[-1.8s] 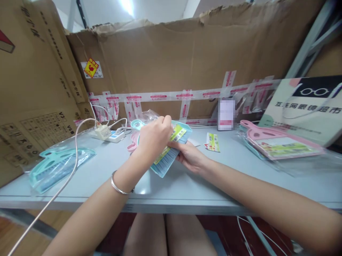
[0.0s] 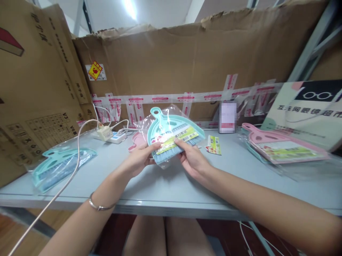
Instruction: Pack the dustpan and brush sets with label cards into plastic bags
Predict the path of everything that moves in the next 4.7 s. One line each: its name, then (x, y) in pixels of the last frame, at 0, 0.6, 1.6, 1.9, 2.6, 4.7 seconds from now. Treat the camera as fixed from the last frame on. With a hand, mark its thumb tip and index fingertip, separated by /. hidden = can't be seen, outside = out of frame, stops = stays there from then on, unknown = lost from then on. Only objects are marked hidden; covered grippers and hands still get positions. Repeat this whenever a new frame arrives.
teal dustpan and brush set with label card: (171, 136) (165, 132) (162, 129) (163, 131) (165, 131) (167, 130)
clear plastic bag: (169, 130) (164, 130) (162, 132) (163, 134) (165, 136) (167, 133)
left hand: (161, 143)/(164, 143) (154, 138)/(155, 135) (155, 144)/(153, 133) (158, 145)/(157, 133) (153, 141)/(150, 140) (157, 146)/(159, 139)
right hand: (174, 139)/(177, 130) (175, 145)/(173, 150) (180, 134)/(182, 137) (179, 134)/(182, 137) (192, 146)/(180, 118) (184, 144)/(180, 131)

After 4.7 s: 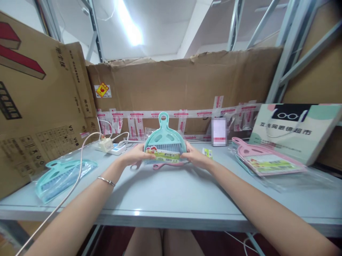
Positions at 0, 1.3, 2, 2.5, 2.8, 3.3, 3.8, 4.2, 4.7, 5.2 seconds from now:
teal dustpan and brush set with label card: (165, 144) (164, 145) (232, 137) (248, 146) (255, 150) (257, 154) stops
clear plastic bag: (165, 146) (164, 146) (232, 138) (248, 148) (255, 152) (257, 155) stops
pink dustpan: (140, 161) (140, 161) (140, 161) (140, 161) (140, 161) (147, 152) (146, 153) (142, 148) (144, 155) (159, 146)
left hand: (155, 159)/(157, 152) (152, 150)/(156, 137) (150, 145)/(152, 137) (152, 147)/(154, 140) (150, 147)/(151, 139) (145, 152)/(141, 144) (139, 161)/(136, 156) (135, 142)/(130, 138) (126, 131)/(127, 127) (148, 147)/(149, 145)
right hand: (180, 157)/(176, 145) (175, 152)/(170, 143) (252, 141)/(259, 128) unknown

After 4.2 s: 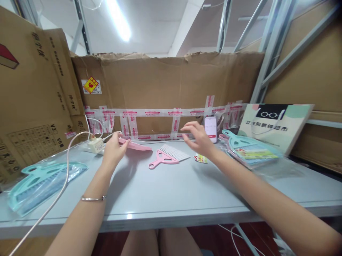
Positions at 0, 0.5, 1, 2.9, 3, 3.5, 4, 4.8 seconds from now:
pink dustpan: (137, 146) (141, 154) (156, 144) (157, 146) (153, 148) (160, 154) (162, 157) (158, 160)
pink brush with white bristles: (168, 156) (168, 156) (168, 156) (216, 127) (180, 146) (163, 154) (162, 156) (159, 160)
left hand: (129, 140)/(124, 136) (120, 129)/(121, 124) (145, 146)/(145, 143) (147, 147)/(146, 146) (147, 146)/(148, 146) (151, 151)/(158, 149) (153, 152)/(155, 146) (160, 147)/(152, 154)
right hand: (185, 135)/(182, 132) (166, 153)/(165, 141) (176, 146)/(171, 150) (220, 119)/(210, 123) (190, 132)/(189, 133) (173, 143)/(173, 142) (168, 143)/(167, 146) (161, 145)/(163, 152)

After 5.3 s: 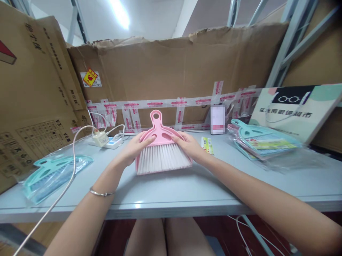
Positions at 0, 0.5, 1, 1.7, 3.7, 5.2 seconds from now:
pink dustpan: (162, 149) (162, 143) (162, 143) (158, 138) (166, 136) (180, 130)
pink brush with white bristles: (161, 148) (162, 143) (162, 142) (158, 136) (166, 135) (179, 129)
yellow-green label card: (207, 145) (207, 145) (206, 147) (162, 147) (167, 137) (183, 128)
left hand: (157, 138)/(156, 135) (156, 141)/(155, 136) (156, 141)/(155, 135) (156, 137)/(155, 134) (60, 149)/(60, 140) (140, 158)/(142, 150)
right hand: (171, 136)/(168, 138) (200, 127)/(200, 127) (202, 136)/(205, 137) (172, 132)/(179, 130) (170, 137)/(172, 132) (183, 130)/(183, 124)

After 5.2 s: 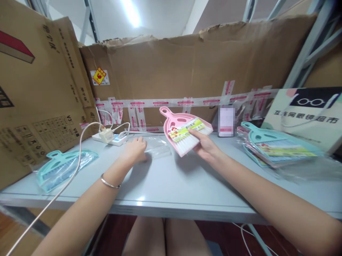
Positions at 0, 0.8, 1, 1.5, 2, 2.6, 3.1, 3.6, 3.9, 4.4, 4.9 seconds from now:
pink dustpan: (184, 131) (173, 147) (173, 144) (176, 136) (167, 155) (164, 155) (169, 143) (173, 136) (169, 137) (163, 135) (168, 132)
pink brush with white bristles: (184, 130) (173, 146) (174, 143) (175, 135) (167, 155) (165, 158) (169, 143) (172, 134) (169, 136) (163, 133) (167, 131)
yellow-green label card: (187, 129) (176, 143) (174, 142) (181, 135) (170, 149) (175, 147) (172, 144) (175, 143) (172, 142) (166, 136) (169, 135)
clear plastic bag: (155, 147) (151, 121) (156, 116) (165, 121) (158, 137) (159, 136) (167, 135) (171, 137) (168, 139) (163, 139) (168, 136)
left hand: (143, 157)/(145, 149) (141, 131)/(142, 132) (155, 132)/(156, 134) (166, 141)/(166, 144) (163, 140)/(162, 143) (168, 144)/(167, 149) (151, 126)/(157, 131) (168, 142)/(167, 136) (164, 141)/(163, 137) (154, 137)/(156, 137) unknown
right hand: (187, 131)/(188, 125) (177, 142)/(175, 137) (175, 139)/(174, 134) (180, 135)/(182, 130) (166, 150)/(167, 144) (166, 151)/(167, 146) (175, 141)/(177, 136) (187, 132)/(185, 131) (186, 132)/(183, 133) (182, 136)/(180, 132) (183, 137)/(185, 135)

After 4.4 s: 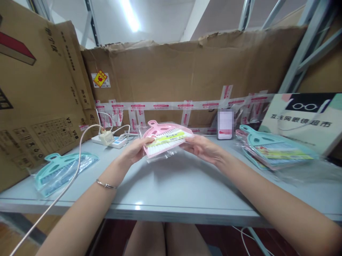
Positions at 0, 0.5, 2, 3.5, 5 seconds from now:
pink dustpan: (166, 137) (169, 134) (172, 130) (169, 137) (156, 136)
pink brush with white bristles: (165, 135) (169, 132) (172, 129) (169, 138) (156, 135)
yellow-green label card: (168, 138) (171, 137) (171, 134) (170, 152) (170, 165)
clear plastic bag: (165, 141) (169, 138) (172, 134) (169, 145) (161, 150)
right hand: (185, 138)/(182, 134) (185, 139)/(187, 137) (190, 134)/(197, 137) (185, 153)/(185, 141) (174, 154)/(176, 153)

